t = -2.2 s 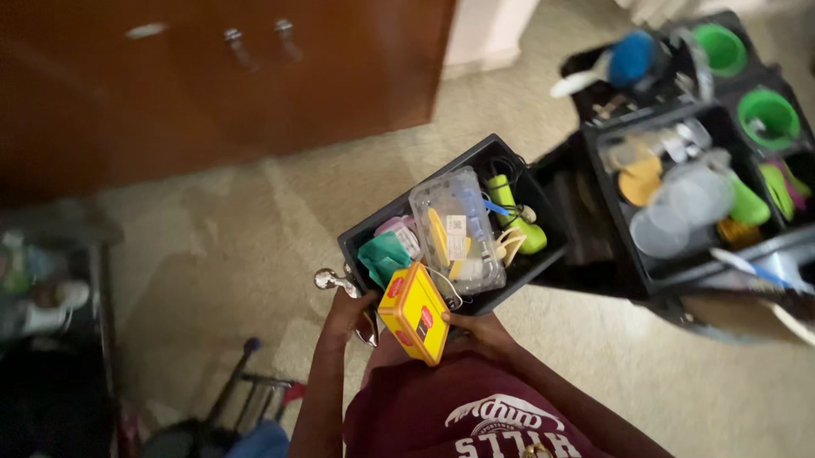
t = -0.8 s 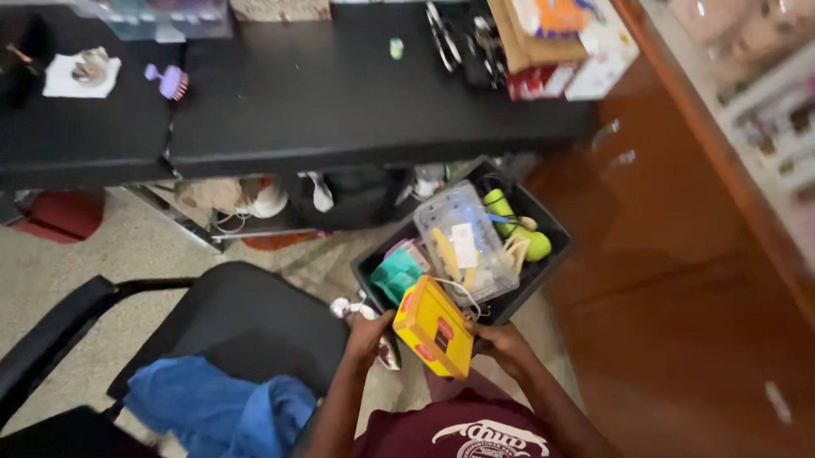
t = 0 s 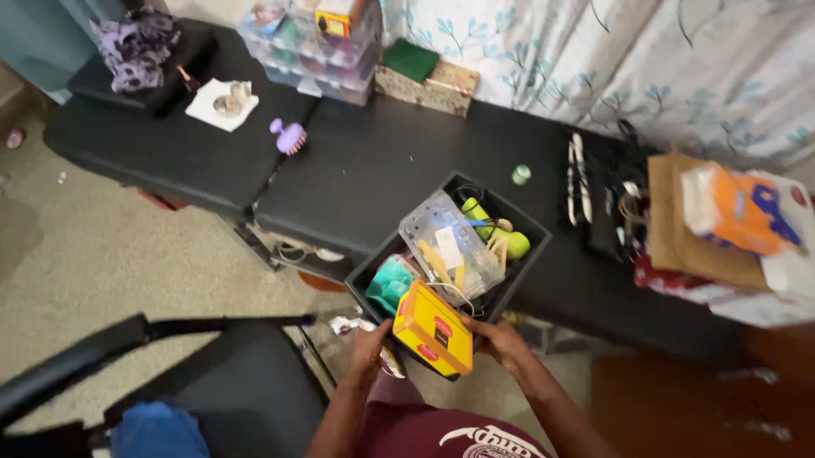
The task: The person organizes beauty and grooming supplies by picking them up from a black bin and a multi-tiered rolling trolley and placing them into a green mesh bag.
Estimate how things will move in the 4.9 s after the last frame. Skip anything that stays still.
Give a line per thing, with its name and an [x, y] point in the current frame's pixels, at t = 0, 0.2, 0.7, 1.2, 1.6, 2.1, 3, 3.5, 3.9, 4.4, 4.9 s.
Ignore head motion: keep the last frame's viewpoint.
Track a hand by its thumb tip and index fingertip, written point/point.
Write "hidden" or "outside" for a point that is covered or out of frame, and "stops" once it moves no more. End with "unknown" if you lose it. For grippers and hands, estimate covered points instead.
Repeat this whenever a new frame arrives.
black plastic bin: [448, 265] [418, 224] [367, 168] [366, 161] [360, 155] stops
yellow box: [433, 329] [401, 271] [360, 190] [341, 190] [341, 190] [341, 190] [346, 210] [341, 233] [350, 209] [356, 203] [374, 200]
clear plastic container: [451, 248] [417, 205] [364, 145] [356, 140] [356, 140] [356, 140] [356, 140] [356, 146] [358, 152] [362, 140] [389, 116]
silver face roller: [367, 341] [344, 285] [313, 218] [287, 206] [372, 144] [444, 176] [449, 152] stops
teal green bag: [388, 282] [362, 236] [322, 174] stops
left hand: [391, 322]/[392, 315] [371, 288]/[370, 278] [343, 235]/[343, 238] [314, 232]/[304, 253] [401, 188]/[393, 209] [451, 211]/[441, 215] [319, 215]/[302, 233] [329, 225]/[308, 251] [323, 205]/[317, 230] [325, 200]/[317, 222] [343, 198]/[339, 218]
right hand: [467, 319]/[460, 324] [440, 281]/[439, 292] [396, 216]/[403, 224] [404, 209]/[410, 210] [421, 191]/[420, 199] [452, 209]/[447, 208] [409, 186]/[424, 170] [385, 180]/[393, 176] [409, 181]/[406, 183] [408, 169]/[417, 170] [435, 180]/[435, 182]

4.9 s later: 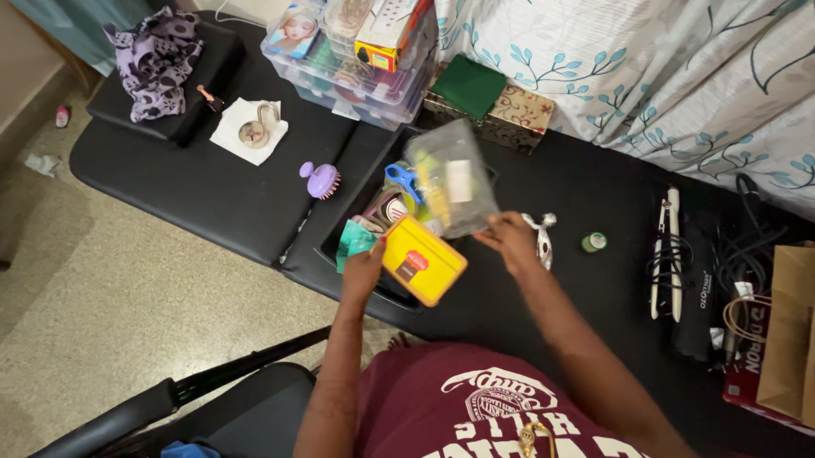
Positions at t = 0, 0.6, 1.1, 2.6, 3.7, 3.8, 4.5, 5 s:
yellow box: [422, 261] [497, 243] [489, 239] stops
clear plastic container: [451, 178] [561, 201] [518, 181] stops
black fabric band: hidden [402, 267] [404, 263] [383, 220] [373, 212] [395, 233] [474, 303] [474, 303]
teal green bag: [355, 243] [355, 243] [355, 243] [363, 249] [374, 238] [370, 257] [386, 288] [386, 288]
white charger with cable: hidden [427, 229] [427, 229] [427, 229] [427, 229] [427, 228] [426, 227] [474, 206]
strand of dark hair: hidden hidden hidden [440, 249] [491, 178] [496, 168] [526, 135] [526, 165]
left hand: [382, 243]/[376, 261] [467, 248]/[459, 242] [431, 245]/[420, 230] [363, 226]/[360, 245] [359, 223]/[362, 229] [368, 226]/[371, 222] [414, 226]/[398, 201] [480, 212]/[472, 214]
right hand: [493, 219]/[491, 219] [554, 249]/[548, 252] [543, 220]/[542, 220] [439, 252]/[441, 236] [501, 176]/[500, 169] [504, 172]/[503, 163] [538, 150]/[538, 138] [541, 172]/[538, 160]

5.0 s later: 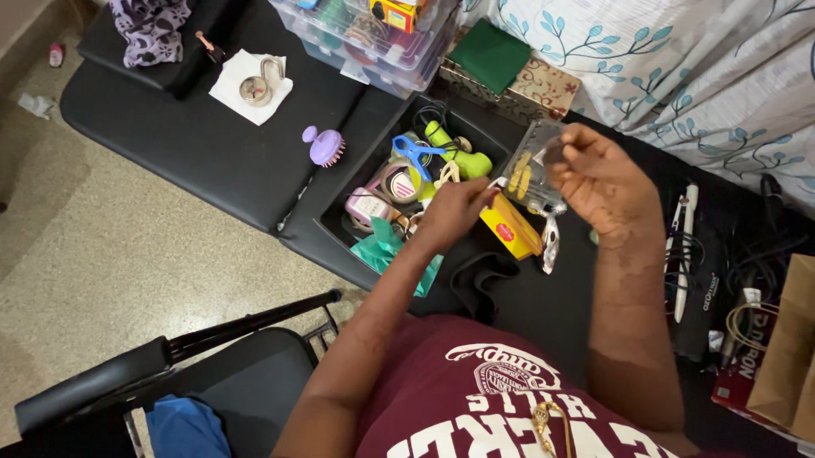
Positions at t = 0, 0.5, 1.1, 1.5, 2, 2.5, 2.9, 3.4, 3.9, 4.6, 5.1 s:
white charger with cable: [490, 186] [443, 208] [438, 211] [433, 211] [448, 208] stops
strand of dark hair: [555, 146] [560, 153] [477, 205] [673, 131] [577, 185] [466, 191] [445, 196] [455, 199] [460, 193] [442, 196] [447, 209]
left hand: [497, 192]/[488, 194] [450, 186]/[436, 192] [435, 194]/[426, 200] [384, 191]/[375, 198] [416, 174]/[399, 161] [463, 197]/[467, 180] [431, 197]/[444, 190] [456, 204]/[467, 188] [453, 194]/[460, 185] [450, 191]/[436, 191] [449, 205]/[439, 210]
right hand: [571, 155]/[569, 141] [576, 169]/[554, 151] [482, 207]/[484, 222] [695, 131]/[690, 151] [589, 168]/[594, 183] [477, 195]/[471, 182] [472, 218]/[468, 160] [466, 208]/[449, 184] [465, 201]/[482, 157] [447, 213]/[447, 217] [449, 221]/[451, 231]

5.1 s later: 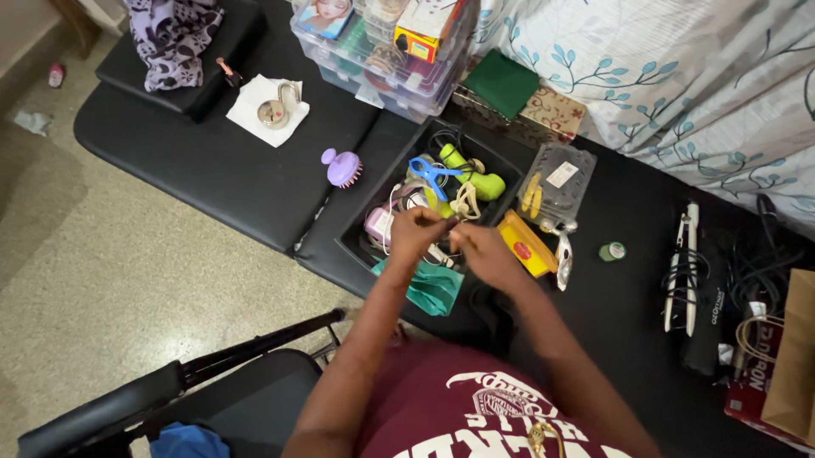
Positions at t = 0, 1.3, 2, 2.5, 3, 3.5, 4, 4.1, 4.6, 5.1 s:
strand of dark hair: [452, 223] [393, 350] outside outside outside outside outside outside outside hidden
left hand: [454, 219]/[444, 224] [381, 343]/[377, 342] outside outside outside outside outside outside outside outside
right hand: [456, 233]/[457, 244] [404, 380]/[381, 376] outside outside outside outside outside outside outside outside

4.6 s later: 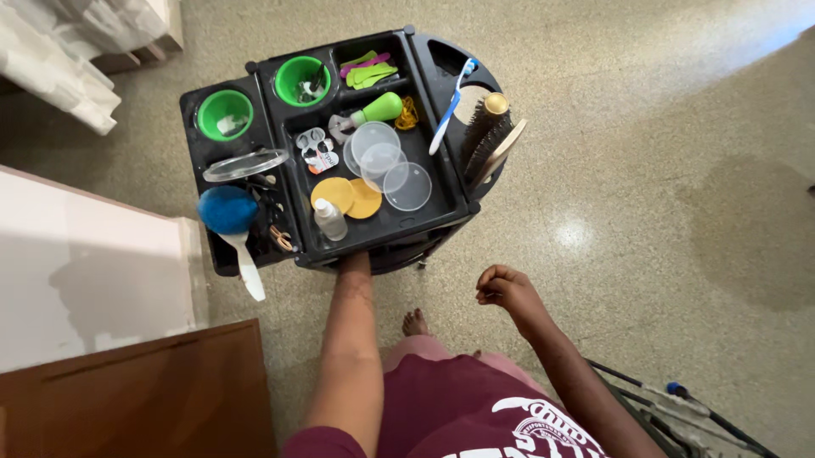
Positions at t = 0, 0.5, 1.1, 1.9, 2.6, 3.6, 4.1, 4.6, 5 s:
yellow bag: hidden hidden hidden [359, 304] [337, 365] [341, 335] [334, 346] [365, 340] [412, 308]
left hand: [354, 190]/[355, 183] [340, 228]/[341, 219] [337, 293]/[330, 275] [328, 325]/[332, 303] [310, 408]/[316, 409] [240, 358]/[259, 359] [308, 326]/[311, 327] [347, 319]/[345, 324] [419, 317]/[413, 313]
right hand: [490, 282]/[485, 285] [389, 290]/[391, 282] [364, 295]/[363, 286] [365, 289]/[363, 284] [402, 314]/[411, 318] [340, 338]/[350, 330] [341, 358]/[369, 351] [354, 345]/[346, 335] [379, 282]/[362, 288]

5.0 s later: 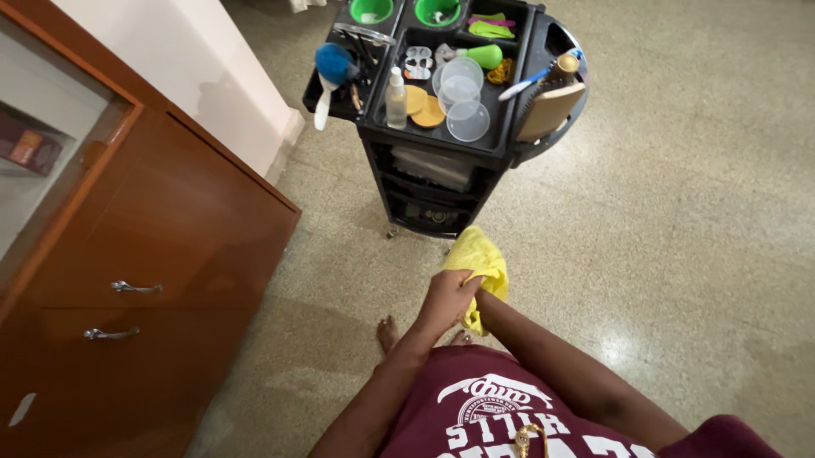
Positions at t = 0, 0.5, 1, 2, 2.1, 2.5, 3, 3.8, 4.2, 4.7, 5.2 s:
yellow bag: [476, 271] [426, 261] [426, 260] [435, 287] [434, 288] [444, 287] [442, 260] hidden hidden hidden hidden
left hand: [481, 277]/[476, 275] [388, 237]/[397, 245] [360, 244]/[368, 239] [440, 253]/[446, 255] [435, 245]/[442, 253] [419, 234]/[434, 248] [426, 253]/[427, 241] [400, 244]/[392, 232] [366, 299]/[359, 284] outside outside
right hand: [452, 249]/[435, 249] [423, 266]/[425, 266] [454, 276]/[441, 269] [454, 319]/[440, 256] [455, 314]/[447, 276] [447, 284]/[444, 272] [451, 256]/[460, 237] [407, 238]/[413, 220] [365, 300]/[363, 270] outside outside

